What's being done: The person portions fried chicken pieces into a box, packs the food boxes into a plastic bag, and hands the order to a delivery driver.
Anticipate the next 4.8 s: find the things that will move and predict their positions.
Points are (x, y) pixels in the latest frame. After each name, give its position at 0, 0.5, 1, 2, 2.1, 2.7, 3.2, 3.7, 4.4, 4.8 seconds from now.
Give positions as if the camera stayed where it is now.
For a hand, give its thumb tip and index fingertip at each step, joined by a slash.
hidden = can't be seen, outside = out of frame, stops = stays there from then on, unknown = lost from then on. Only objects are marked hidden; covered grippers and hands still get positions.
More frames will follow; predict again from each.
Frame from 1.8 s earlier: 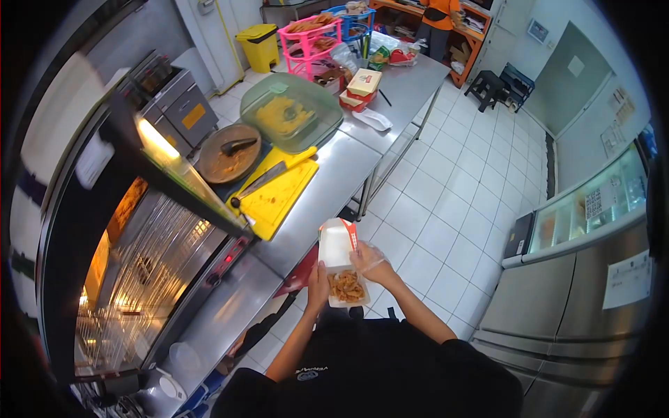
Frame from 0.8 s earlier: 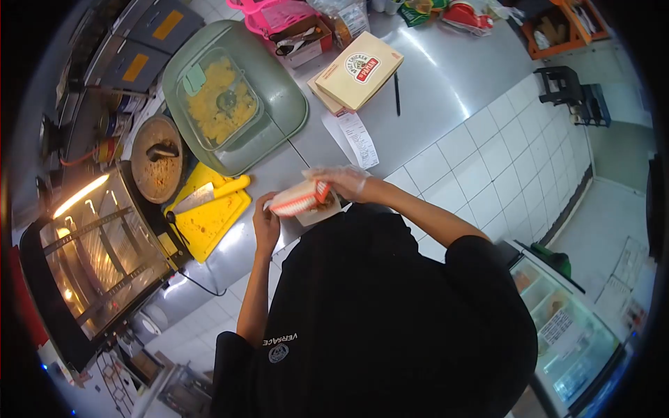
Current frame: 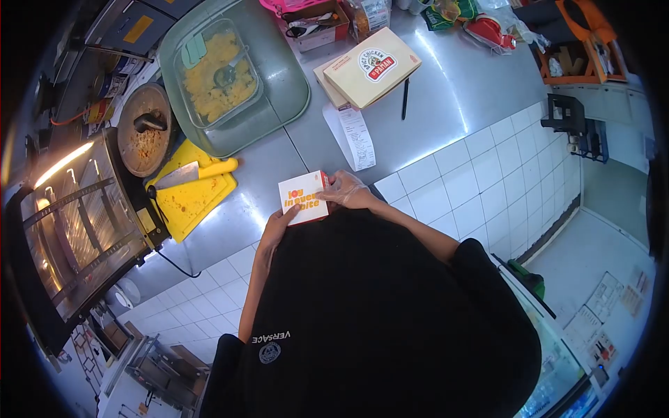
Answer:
small white 'joy in every bite' box: (303, 198) (299, 188) (292, 181) (289, 179) (290, 179) (288, 178) (291, 178) (309, 152) (317, 152) (317, 152)
left hand: (297, 204)/(300, 208) (288, 189)/(293, 188) (276, 185)/(276, 183) (268, 188)/(280, 181) (269, 188)/(279, 182) (265, 187)/(271, 186) (275, 191)/(267, 185) (296, 177)/(281, 167) (197, 198)/(199, 198) (179, 198)/(170, 196)
right hand: (316, 193)/(326, 183) (313, 196)/(314, 192) (301, 193)/(307, 195) (301, 175)/(301, 179) (300, 177)/(298, 183) (300, 172)/(297, 176) (301, 174)/(309, 167) (307, 154)/(311, 140) (248, 216)/(250, 209) (493, 31)/(493, 29)

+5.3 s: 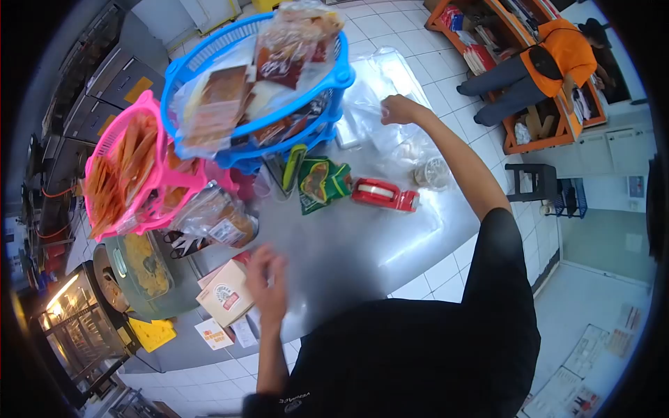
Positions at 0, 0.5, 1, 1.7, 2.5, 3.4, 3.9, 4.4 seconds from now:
clear plastic carrier bag: hidden (380, 101) (380, 101) (383, 90) (382, 102) (458, 158) (332, 340) (280, 407)
left hand: (274, 264)/(262, 247) (362, 142)/(359, 139) (383, 123)/(374, 117) (392, 119)/(380, 112) (378, 105)/(374, 103) (414, 251)/(417, 143) (344, 368)/(344, 353) (298, 389)/(300, 377)
right hand: (385, 126)/(383, 108) (392, 112)/(391, 104) (389, 103)/(389, 93) (387, 78)/(392, 76) (394, 111)/(387, 105) (473, 94)/(459, 89) (363, 221)/(356, 219) (299, 379)/(307, 374)

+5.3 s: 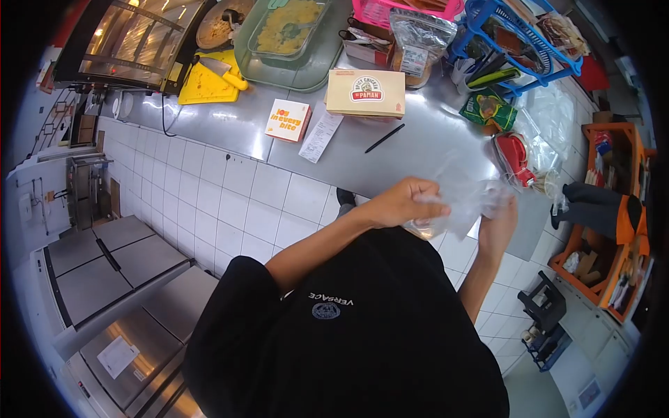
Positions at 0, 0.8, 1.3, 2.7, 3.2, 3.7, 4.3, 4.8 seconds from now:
cream and red chicken box: (366, 92) (366, 92) (366, 92) (347, 138) (396, 177) (400, 167) (413, 172) (409, 168)
clear plastic carrier bag: (460, 201) (463, 162) (404, 216) (378, 201) (370, 168) (403, 169) (433, 170) (410, 167)
left hand: (439, 199)/(421, 202) (428, 105)/(434, 99) (355, 186)/(377, 186) (340, 153)/(342, 143) (362, 137)/(370, 121) (377, 157)/(372, 154) (385, 159)/(373, 151) (358, 181)/(349, 170)
right hand: (497, 192)/(497, 196) (534, 215)/(539, 203) (466, 239)/(460, 242) (346, 156)/(370, 126) (400, 202)/(406, 172) (403, 188)/(413, 161) (496, 183)/(499, 174) (422, 190)/(408, 153)

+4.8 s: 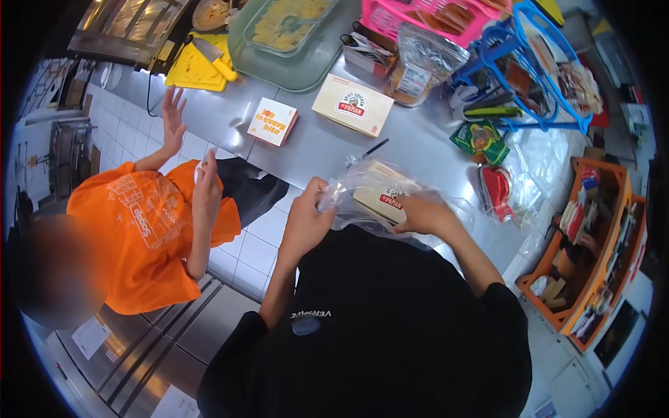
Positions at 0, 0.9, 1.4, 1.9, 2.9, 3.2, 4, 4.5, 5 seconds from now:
small white 'joy in every bite' box: (273, 121) (273, 121) (273, 121) (273, 121) (392, 190) (407, 201) stops
cream and red chicken box: (389, 194) hidden hidden hidden hidden hidden (441, 162) hidden hidden
cream and red chicken box: (352, 104) (370, 161) (402, 194) (439, 201) stops
clear plastic carrier bag: (389, 201) (384, 212) (395, 209) (381, 198) (371, 193) (422, 207) (437, 184) (417, 197) (414, 195)
left hand: (335, 208)/(328, 194) (334, 170)/(351, 176) (358, 187)/(370, 172) (343, 193)/(347, 183) (362, 153)/(359, 160) (390, 170)/(382, 182) (391, 171)/(381, 164) (388, 141)/(389, 150) (404, 158)/(408, 137)
right hand: (397, 218)/(390, 179) (367, 189)/(400, 159) (400, 225)/(405, 193) (367, 150)/(375, 136) (406, 202)/(415, 166) (418, 209)/(422, 181) (517, 98)/(513, 101) (420, 185)/(420, 176) (411, 165)/(411, 165)

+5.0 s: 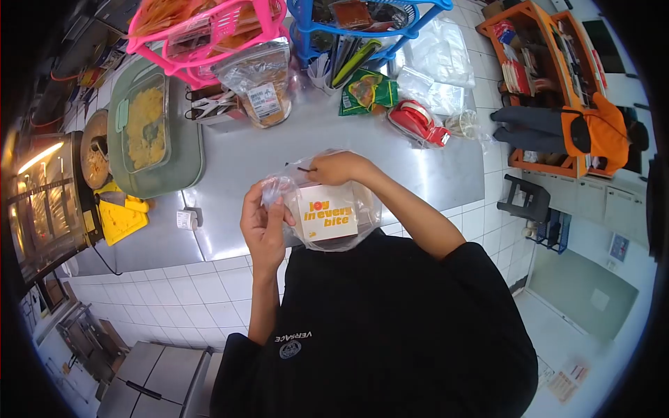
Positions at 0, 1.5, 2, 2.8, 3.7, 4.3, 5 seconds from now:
cream and red chicken box: (361, 207) (361, 207) (361, 207) (361, 207) (316, 195) (344, 168) (344, 168)
clear plastic carrier bag: (326, 207) (314, 188) (314, 188) (314, 188) (319, 203) (332, 203) (332, 203)
white paper receipt: (187, 219) (187, 219) (187, 219) (187, 219) (187, 219) (176, 223) (266, 221)
small clear plastic bag: hidden (427, 65) (411, 72) (453, 87) hidden hidden hidden
left hand: (280, 199)/(270, 178) (423, 42)/(419, 50) (430, 72)/(422, 72) (461, 86)/(454, 83) (305, 229)/(296, 213) (182, 220)/(177, 214) (277, 233)/(258, 213)
right hand: (313, 176)/(315, 174) (434, 50)/(431, 52) (408, 31)/(408, 36) (475, 89)/(468, 81) (333, 159)/(332, 157) (335, 155)/(337, 150) (282, 225)/(277, 206)

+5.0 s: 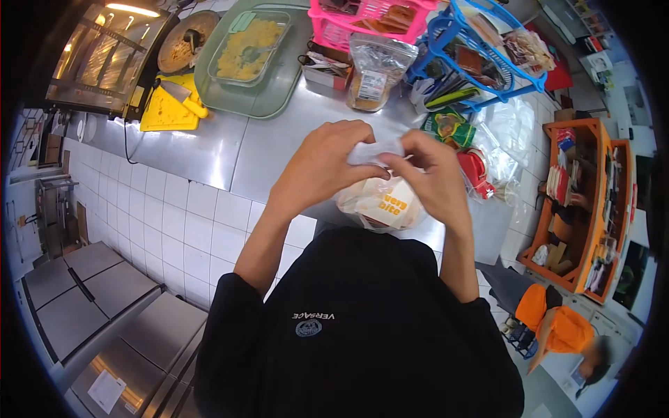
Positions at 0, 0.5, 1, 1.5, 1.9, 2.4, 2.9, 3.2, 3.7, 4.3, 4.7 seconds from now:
clear plastic carrier bag: (378, 202) (378, 202) (378, 202) (374, 184) (379, 186) (384, 178) (378, 181) (384, 192) (385, 188) (369, 194) (369, 199)
white paper receipt: (374, 154) (469, 177) (464, 168) (406, 192) (388, 207) (401, 216) (409, 216) (412, 212) (406, 205) (389, 196) (372, 177)
left hand: (374, 170)/(366, 147) (454, 173)/(461, 154) (454, 167)/(466, 167) (349, 147)/(343, 152) (362, 176)/(360, 159) (393, 206)/(389, 187) (413, 218)/(392, 183) (412, 211)/(393, 182) (402, 209)/(385, 188) (405, 209)/(385, 176) (403, 194)/(397, 197)
right hand: (390, 161)/(393, 145) (486, 212)/(500, 179) (464, 181)/(473, 160) (400, 179)/(402, 191) (365, 173)/(374, 166) (418, 229)/(419, 220) (437, 211)/(431, 196) (452, 242)/(455, 244) (469, 208)/(469, 203) (365, 233)/(366, 220) (384, 266)/(381, 254)

